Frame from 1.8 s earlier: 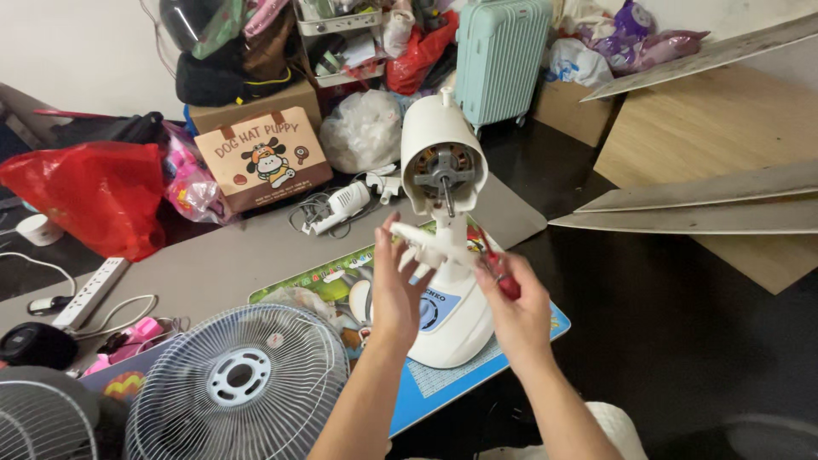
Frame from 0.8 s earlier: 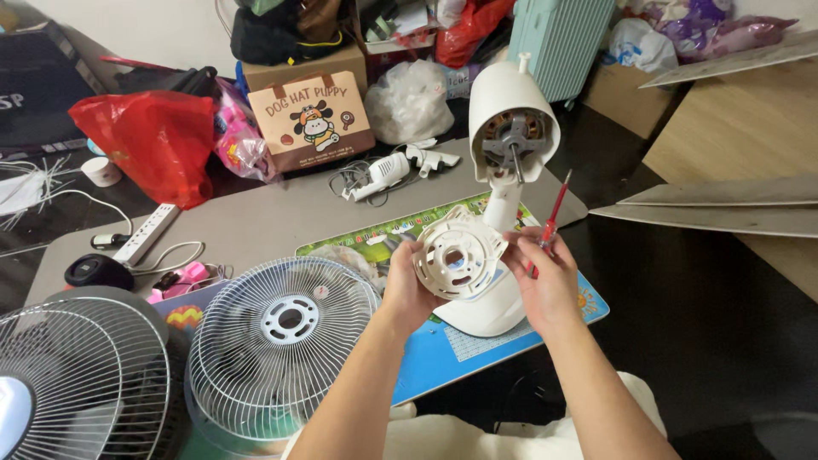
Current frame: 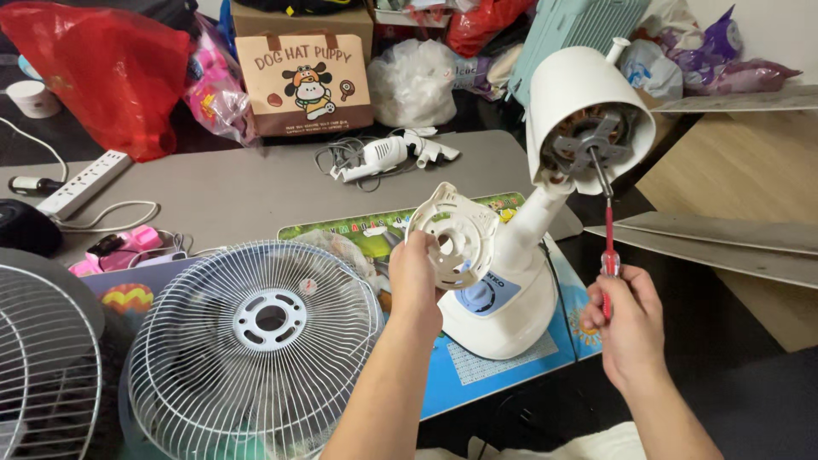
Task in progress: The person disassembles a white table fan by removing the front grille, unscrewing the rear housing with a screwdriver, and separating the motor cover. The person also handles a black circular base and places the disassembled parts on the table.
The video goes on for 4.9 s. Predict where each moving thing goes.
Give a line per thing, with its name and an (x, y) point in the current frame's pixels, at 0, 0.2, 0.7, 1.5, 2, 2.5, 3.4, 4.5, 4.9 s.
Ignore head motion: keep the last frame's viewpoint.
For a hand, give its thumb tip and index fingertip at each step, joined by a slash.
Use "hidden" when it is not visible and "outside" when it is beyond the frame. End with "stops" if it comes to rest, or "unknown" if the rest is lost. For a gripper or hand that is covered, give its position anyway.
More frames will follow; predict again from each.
white round plastic motor cover: (452, 240) (447, 240) (339, 260) (268, 322) stops
red screwdriver: (610, 256) (589, 258) (480, 281) (517, 276) (551, 265) (565, 266) (584, 269) (651, 279) (755, 282)
white table fan body with black-bottomed base: (515, 256) (515, 256) (515, 256) (515, 256) (515, 256) (515, 256) (515, 256) (528, 266) (590, 241)
left hand: (427, 239)/(435, 236) (421, 237)/(433, 236) (304, 262)/(314, 263) (388, 284)/(374, 257) (504, 272)/(486, 240) (639, 439)/(582, 354) (599, 442)/(576, 410) (583, 234)/(552, 213) (626, 186)/(583, 199)
right hand: (603, 277)/(605, 274) (588, 282)/(587, 280) (491, 308)/(483, 302) (517, 294)/(507, 293) (552, 293)/(541, 280) (569, 282)/(555, 277) (589, 281)/(576, 279) (659, 297)/(647, 294) (734, 287)/(735, 289)

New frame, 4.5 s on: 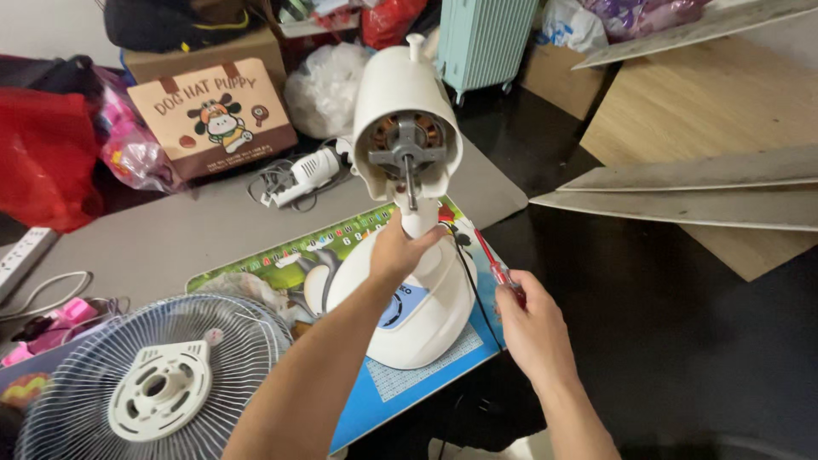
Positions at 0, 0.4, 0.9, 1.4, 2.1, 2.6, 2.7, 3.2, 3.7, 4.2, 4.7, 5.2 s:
red screwdriver: (497, 270) (580, 256) (600, 250) (564, 243) (546, 246) (572, 253) (587, 266) (492, 309) (497, 313) (498, 315) (522, 290) (515, 301)
white table fan body with black-bottomed base: (422, 268) (476, 230) (457, 274) (444, 286) (441, 302) (422, 307) (419, 306) (406, 308) (410, 314) (415, 315) (418, 316) (414, 308)
left hand: (444, 232)/(420, 214) (471, 175)/(449, 192) (450, 218)/(449, 214) (433, 241)/(449, 249) (404, 243)/(440, 276) (364, 332)/(345, 282) (350, 333)/(335, 283) (334, 335)/(320, 288) (340, 341)/(325, 294) (342, 343)/(329, 295) (350, 343)/(333, 294) (343, 335)/(326, 288)
right hand: (502, 288)/(502, 284) (560, 267)/(567, 266) (575, 262)/(571, 255) (538, 258)/(545, 256) (524, 254)/(537, 251) (550, 271)/(570, 257) (564, 297)/(605, 279) (493, 322)/(516, 314) (494, 319)/(517, 321) (512, 313)/(533, 317) (541, 290)/(572, 286) (538, 304)/(561, 307)

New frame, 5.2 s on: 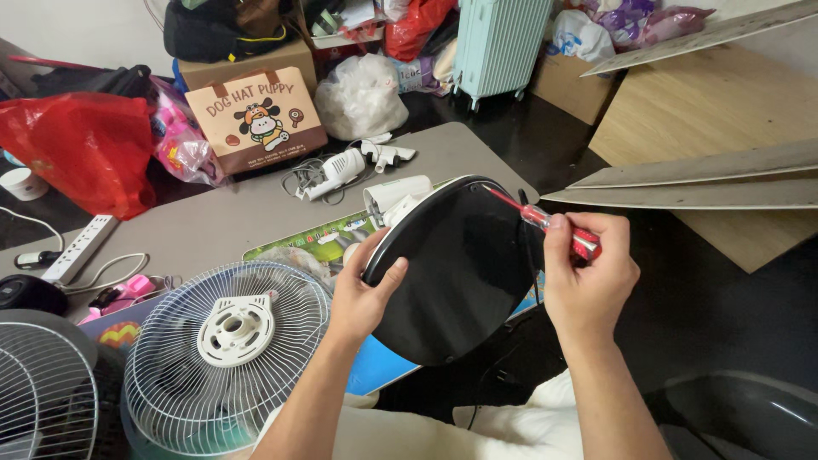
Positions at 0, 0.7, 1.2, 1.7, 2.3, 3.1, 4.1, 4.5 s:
red screwdriver: (539, 218) (537, 209) (527, 217) (525, 217) (525, 215) (531, 211) (486, 247) (467, 242)
white table fan body with black-bottomed base: (447, 266) (448, 266) (447, 265) (449, 267) (446, 268) (483, 262) (463, 288) (453, 253)
left hand: (406, 262)/(389, 232) (406, 264)/(389, 233) (405, 262)/(389, 232) (405, 264)/(388, 233) (406, 264)/(389, 234) (481, 231)/(455, 202) (456, 296)/(425, 257) (410, 230)/(383, 221)
right hand: (556, 218)/(571, 221) (556, 207)/(571, 208) (541, 214)/(556, 218) (540, 219)/(552, 209) (529, 225)/(551, 198) (558, 220)/(562, 225) (482, 269)/(494, 229) (473, 259)/(488, 244)

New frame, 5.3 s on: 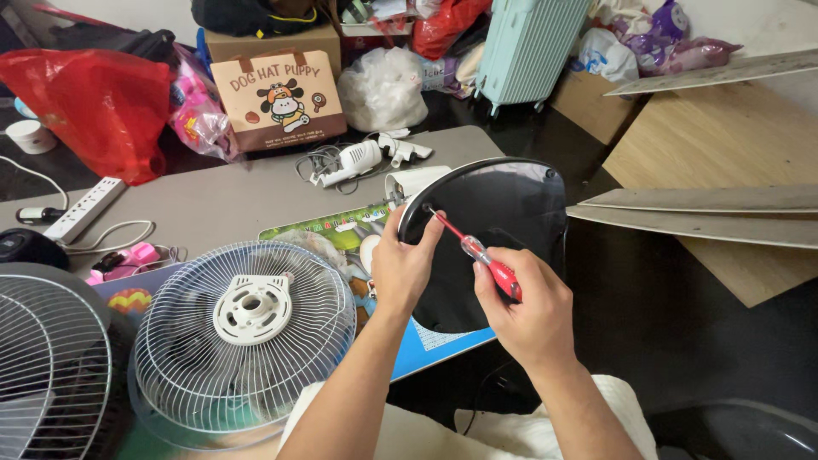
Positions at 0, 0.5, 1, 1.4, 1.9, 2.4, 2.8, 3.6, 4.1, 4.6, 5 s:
red screwdriver: (476, 250) (471, 249) (472, 237) (474, 236) (474, 238) (495, 301) (498, 314) (488, 309) stops
white table fan body with black-bottomed base: (486, 236) (483, 236) (480, 237) (479, 239) (481, 231) (456, 201) (447, 189) (447, 186) stops
left hand: (441, 217)/(415, 210) (442, 219)/(413, 209) (439, 220)/(412, 209) (440, 220)/(412, 207) (435, 212)/(410, 209) (394, 195)/(390, 198) (376, 195)/(376, 200) stops
right hand: (478, 265)/(493, 254) (470, 266)/(490, 245) (474, 257)/(487, 239) (476, 249)/(495, 216) (476, 246)/(494, 228) (504, 304)/(522, 298) (503, 316)/(518, 314) (484, 318)/(505, 297) (498, 306)/(507, 284) (483, 320)/(506, 283) (487, 310)/(502, 287)

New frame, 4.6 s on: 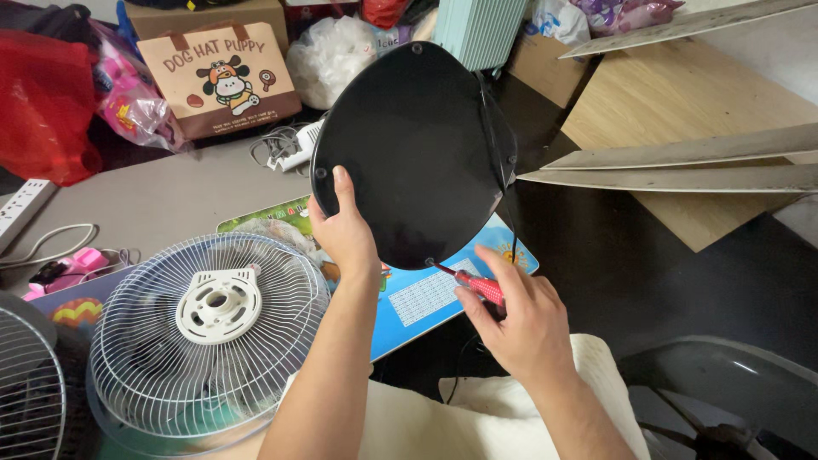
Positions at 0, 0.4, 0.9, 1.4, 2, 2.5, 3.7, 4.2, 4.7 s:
red screwdriver: (468, 280) (468, 278) (555, 233) (561, 206) stops
white table fan body with black-bottomed base: (413, 156) (414, 155) (408, 164) (409, 169) (405, 171) stops
left hand: (337, 171)/(338, 175) (339, 171)/(339, 175) (331, 167)/(329, 167) (329, 172)/(326, 167) (323, 173)/(324, 169) stops
right hand: (460, 291)/(481, 252) (464, 281)/(477, 257) (573, 237)/(588, 234) (573, 204)/(587, 203) (561, 207)/(575, 205) (563, 205)/(580, 192) (563, 204)/(576, 179) (565, 204)/(577, 179) (561, 210)/(580, 181)

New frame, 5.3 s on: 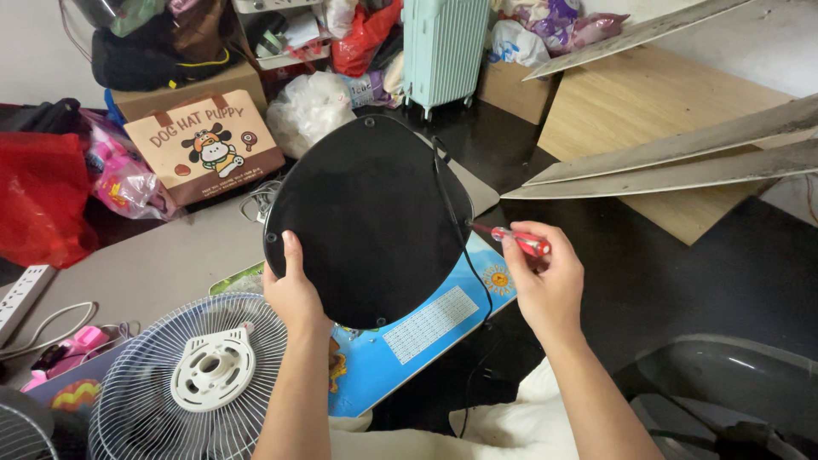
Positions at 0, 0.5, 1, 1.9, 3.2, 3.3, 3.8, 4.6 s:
red screwdriver: (507, 236) (517, 237) (519, 237) (515, 245) (491, 257) (488, 261) (481, 254) (544, 254)
white table fan body with black-bottomed base: (368, 221) (376, 222) (376, 224) (378, 225) (445, 280) (446, 279) (437, 267) (462, 232)
left hand: (286, 236)/(290, 232) (298, 236)/(304, 237) (299, 235)/(303, 238) (300, 237)/(307, 240) (457, 312)/(424, 291) (455, 316)/(423, 294) (400, 255)/(397, 261) (430, 169)/(413, 163)
right hand: (507, 240)/(514, 227) (520, 238)/(526, 231) (531, 235)/(534, 230) (527, 233)/(531, 234) (466, 254)/(475, 242) (464, 257)/(475, 242) (458, 247)/(471, 239) (524, 253)/(531, 232)

